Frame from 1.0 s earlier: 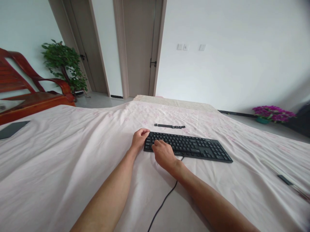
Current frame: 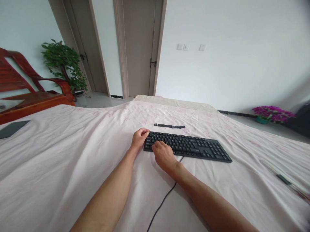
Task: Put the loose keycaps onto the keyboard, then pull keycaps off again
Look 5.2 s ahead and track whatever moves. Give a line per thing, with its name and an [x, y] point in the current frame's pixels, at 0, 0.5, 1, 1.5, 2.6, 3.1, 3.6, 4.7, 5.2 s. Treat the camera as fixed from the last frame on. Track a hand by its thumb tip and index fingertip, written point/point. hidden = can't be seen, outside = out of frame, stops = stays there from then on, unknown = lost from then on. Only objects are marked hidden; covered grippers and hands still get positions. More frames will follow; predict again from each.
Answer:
small black keycap: [156, 124] [156, 124] [156, 124] [156, 124] [154, 124] [151, 127] [153, 130] [158, 147] [158, 148]
right hand: [157, 150]/[155, 152] [155, 148]/[155, 150] [157, 149]/[155, 152] [156, 153]/[154, 155] [157, 123]/[154, 124] [153, 129]/[150, 123] [155, 131]/[153, 131] [159, 148]/[159, 150] [158, 149]/[160, 152]

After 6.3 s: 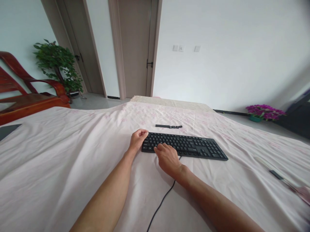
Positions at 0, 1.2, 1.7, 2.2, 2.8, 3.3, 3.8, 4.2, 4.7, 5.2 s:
long black spacebar keycap: [163, 126] [163, 126] [158, 125] [159, 134] [170, 140] [172, 145] [169, 151] stops
left hand: [149, 134]/[148, 132] [146, 132]/[146, 132] [146, 130]/[145, 128] [155, 132]/[155, 131] [166, 138]/[163, 137] [166, 140]/[164, 140] [159, 141]/[160, 138] [161, 143]/[160, 138] [161, 148]/[160, 139] [160, 148]/[160, 139]
right hand: [161, 154]/[158, 155] [167, 125]/[165, 125] [162, 128]/[160, 127] [165, 139]/[159, 135] [177, 144]/[173, 142] [180, 148]/[176, 146] [179, 152]/[175, 153] [179, 153]/[174, 154] [179, 152]/[174, 154] [180, 156]/[175, 157]

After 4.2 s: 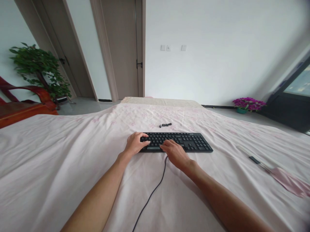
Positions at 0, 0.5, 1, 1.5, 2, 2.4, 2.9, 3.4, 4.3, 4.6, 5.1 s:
left hand: [149, 142]/[148, 137] [149, 147]/[148, 138] [149, 146]/[148, 138] [149, 146]/[148, 138] [149, 146]/[148, 138] [149, 146]/[148, 137] [150, 150]/[149, 139] [150, 151]/[150, 147] [150, 149]/[149, 147] [150, 149]/[150, 148] [151, 153]/[151, 151]

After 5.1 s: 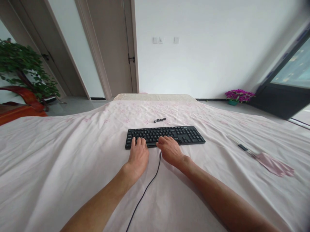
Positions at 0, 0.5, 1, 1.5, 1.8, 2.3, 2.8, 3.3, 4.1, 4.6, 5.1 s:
small black keycap: [155, 121] [155, 121] [155, 121] [153, 121] [153, 121] [153, 124] [154, 124] [165, 141] stops
left hand: [145, 148]/[146, 146] [136, 133]/[137, 129] [128, 132]/[130, 130] [129, 132]/[131, 129] stops
right hand: [162, 147]/[159, 149] [172, 135]/[164, 132] [160, 121]/[157, 119] [155, 121]/[153, 122] [155, 121]/[153, 121] [156, 123]/[153, 123] [157, 127]/[155, 124] [167, 142]/[163, 139] [167, 142]/[163, 141] [165, 141]/[163, 144] [171, 145]/[161, 144]

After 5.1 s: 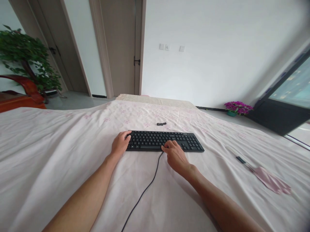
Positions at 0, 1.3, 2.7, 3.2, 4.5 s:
small black keycap: [158, 124] [156, 123] [174, 143] [170, 146] [169, 147]
right hand: [170, 151]/[160, 149] [157, 123]/[155, 124] [175, 145]/[172, 143] [171, 147]/[167, 145] [172, 148]/[167, 149]

